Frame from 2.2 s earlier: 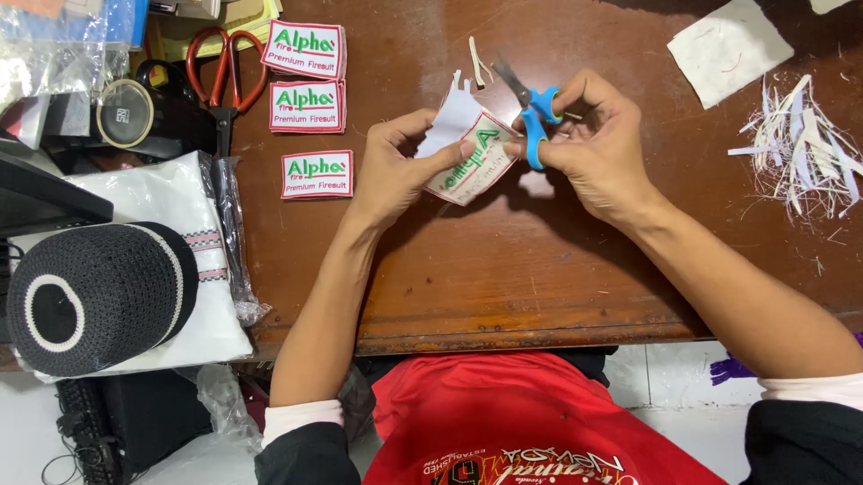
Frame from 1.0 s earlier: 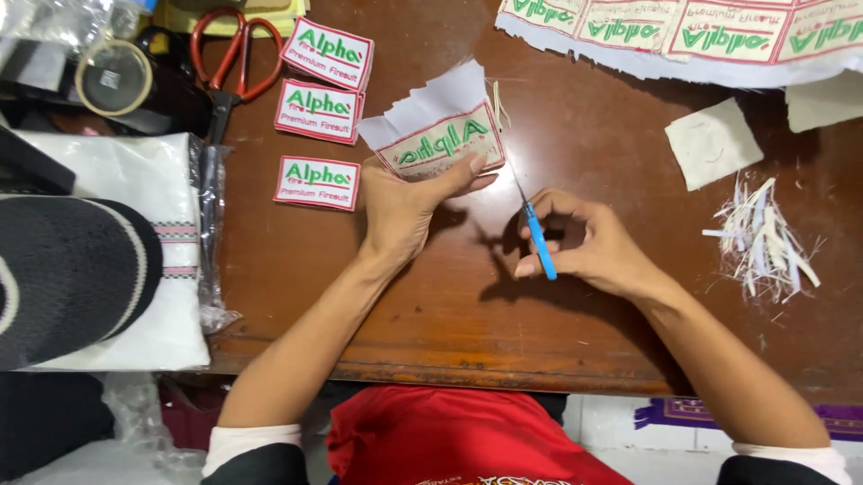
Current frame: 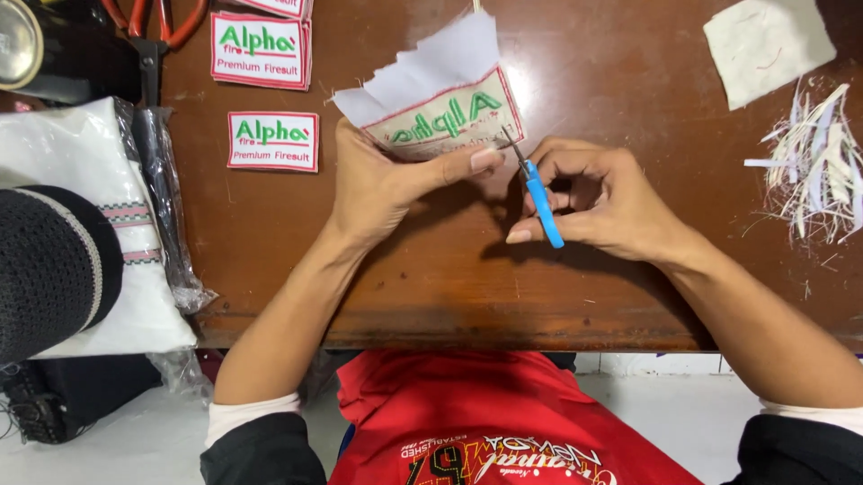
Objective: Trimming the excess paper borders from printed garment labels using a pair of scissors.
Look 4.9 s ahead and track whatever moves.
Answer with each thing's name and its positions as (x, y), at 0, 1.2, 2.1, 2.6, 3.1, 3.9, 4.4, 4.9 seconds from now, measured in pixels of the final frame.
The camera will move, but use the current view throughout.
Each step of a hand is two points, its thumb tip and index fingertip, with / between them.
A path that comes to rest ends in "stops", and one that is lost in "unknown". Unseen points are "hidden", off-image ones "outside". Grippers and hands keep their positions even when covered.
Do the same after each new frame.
Alpha label with untrimmed white backing: (431, 97) (426, 120) (428, 121) (430, 121) (434, 124) stops
left hand: (501, 160)/(471, 105) (489, 146)/(469, 136) (489, 145)/(468, 130) (487, 147)/(468, 130) (487, 150)/(463, 126) (485, 156)/(460, 116) (489, 159)/(462, 117) (493, 162)/(465, 115)
right hand: (510, 236)/(529, 210) (510, 250)/(526, 225) (513, 255)/(529, 227) (510, 250)/(528, 227) (511, 251)/(530, 229) stops

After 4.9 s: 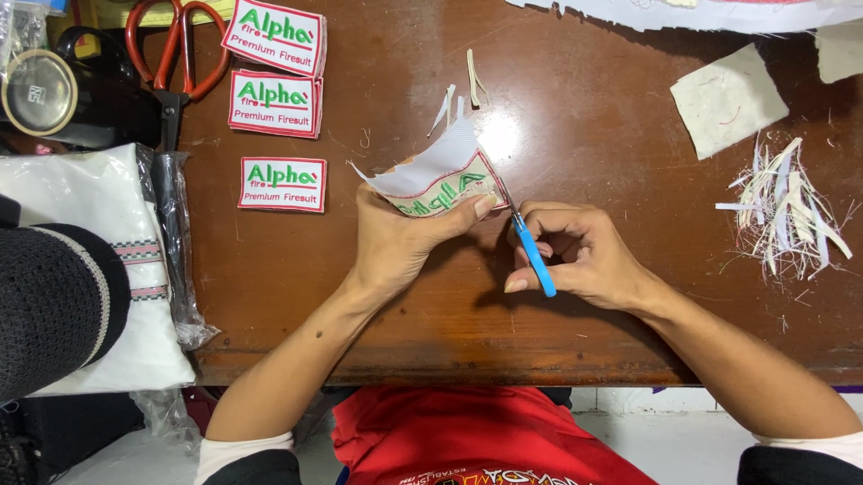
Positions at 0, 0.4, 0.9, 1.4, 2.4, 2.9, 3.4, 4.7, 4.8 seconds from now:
left hand: (490, 208)/(463, 166) (487, 209)/(461, 165) (488, 210)/(465, 168) (490, 216)/(465, 173) (490, 202)/(468, 174) (489, 204)/(474, 184) (488, 207)/(459, 163) (493, 214)/(470, 173) (495, 214)/(473, 173)

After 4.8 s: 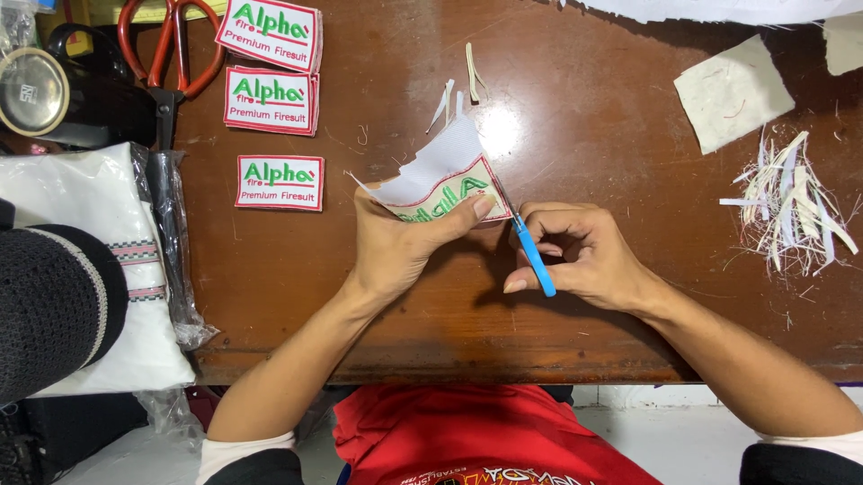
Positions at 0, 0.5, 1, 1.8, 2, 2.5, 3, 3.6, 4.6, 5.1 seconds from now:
left hand: (495, 212)/(472, 170) (490, 211)/(466, 168) (480, 204)/(442, 152) (488, 201)/(465, 168) (489, 201)/(465, 171) (494, 202)/(471, 176) (495, 201)/(475, 185) (498, 199)/(479, 187) (500, 205)/(483, 190) (502, 206)/(481, 181)

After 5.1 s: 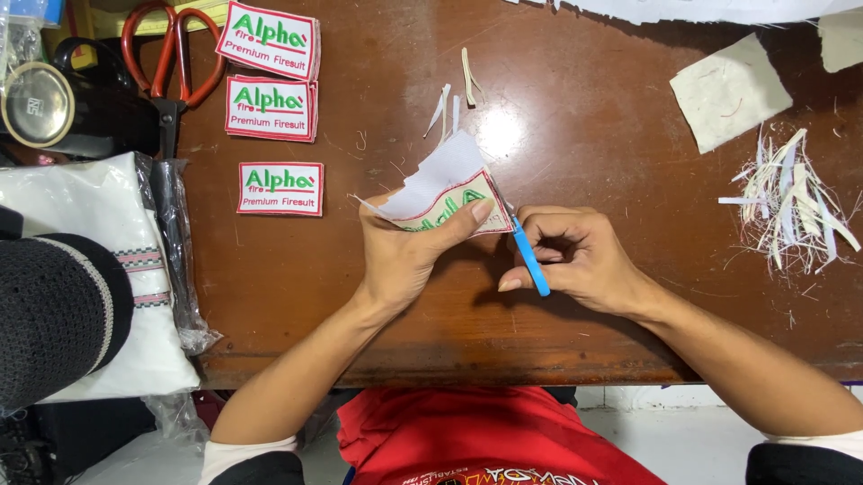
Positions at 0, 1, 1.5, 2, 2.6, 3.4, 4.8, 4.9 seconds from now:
left hand: (497, 208)/(476, 185) (480, 206)/(457, 179) (483, 202)/(464, 184) (484, 207)/(464, 180) (482, 208)/(451, 166) (484, 212)/(450, 166) (494, 217)/(464, 173) (494, 216)/(464, 174)

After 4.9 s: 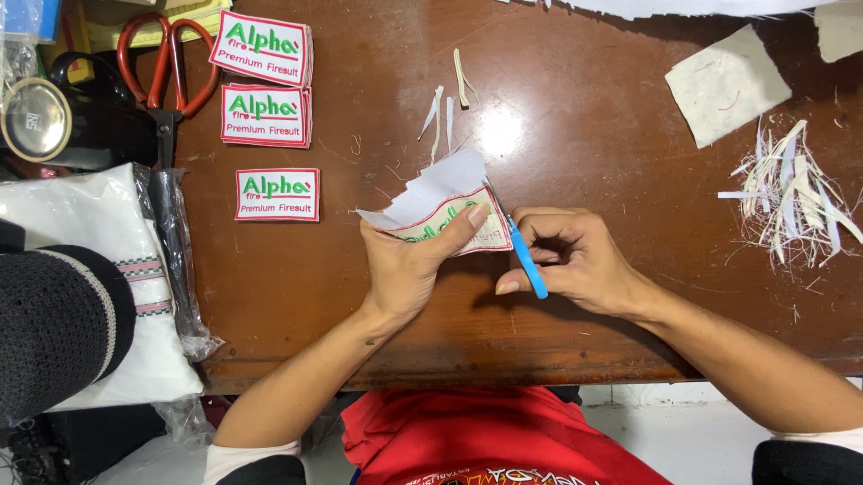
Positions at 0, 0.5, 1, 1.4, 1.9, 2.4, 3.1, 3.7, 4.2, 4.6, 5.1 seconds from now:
Alpha label with untrimmed white backing: (441, 206) (442, 206) (444, 206) (447, 209) (445, 208) (446, 209) (438, 204) (423, 193) (442, 190) (453, 188) (463, 193)
small blue-handled scissors: (518, 242) (517, 241) (516, 239) (518, 240) (518, 237) (517, 236) (517, 240) (544, 216) (574, 196) (602, 179) (623, 169)
left hand: (488, 217)/(457, 176) (482, 215)/(452, 171) (489, 217)/(457, 174) (491, 218)/(466, 186) (491, 214)/(473, 195) (494, 215)/(475, 194) (482, 209)/(456, 176) (462, 198)/(423, 149) (478, 208)/(448, 163) (496, 197)/(480, 174) (502, 202)/(490, 182)
right hand: (493, 286)/(534, 275) (492, 285)/(531, 276) (492, 283)/(530, 276) (494, 287)/(534, 275) (494, 284)/(531, 277) (491, 281)/(534, 274) (493, 291)/(526, 280) (508, 258)/(533, 254) (519, 216)/(535, 211) (533, 189)/(565, 186) (552, 174)/(585, 174)

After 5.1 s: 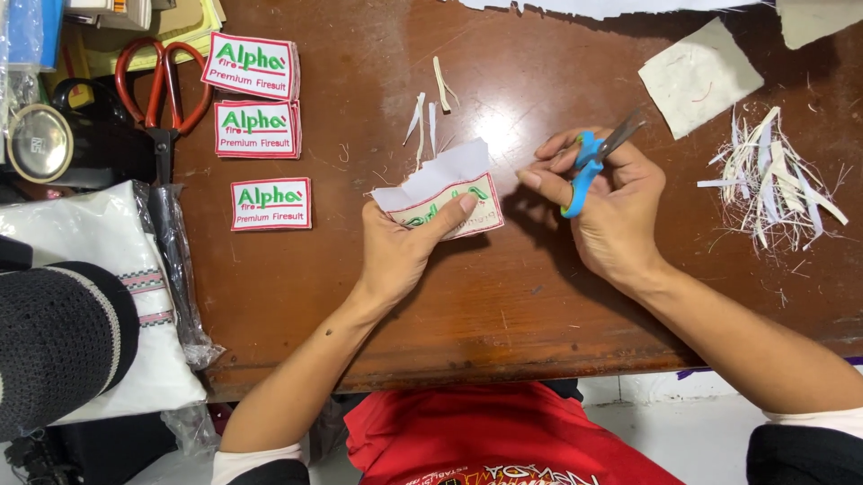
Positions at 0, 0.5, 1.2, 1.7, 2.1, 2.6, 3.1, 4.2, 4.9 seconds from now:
Alpha label with untrimmed white backing: (442, 193) (459, 203) (438, 188) (441, 191) (433, 183) (417, 174) (394, 166) (429, 142) (386, 122)
small blue-handled scissors: (592, 162) (600, 160) (579, 170) (556, 189) (598, 153) (549, 180) (515, 213) (370, 394) (479, 276)
left hand: (480, 200)/(468, 181) (498, 213)/(487, 196) (475, 196)/(459, 173) (481, 201)/(468, 178) (469, 193)/(447, 173) (453, 188)/(428, 165) (430, 182)/(393, 164) (446, 159)/(450, 158) (423, 165)/(400, 151)
right hand: (526, 170)/(557, 169) (519, 173)/(554, 167) (513, 184)/(544, 175) (494, 209)/(526, 195) (530, 160)/(564, 163) (500, 212)/(531, 208) (487, 250)/(520, 230) (342, 380)/(412, 355) (474, 315)/(505, 286)

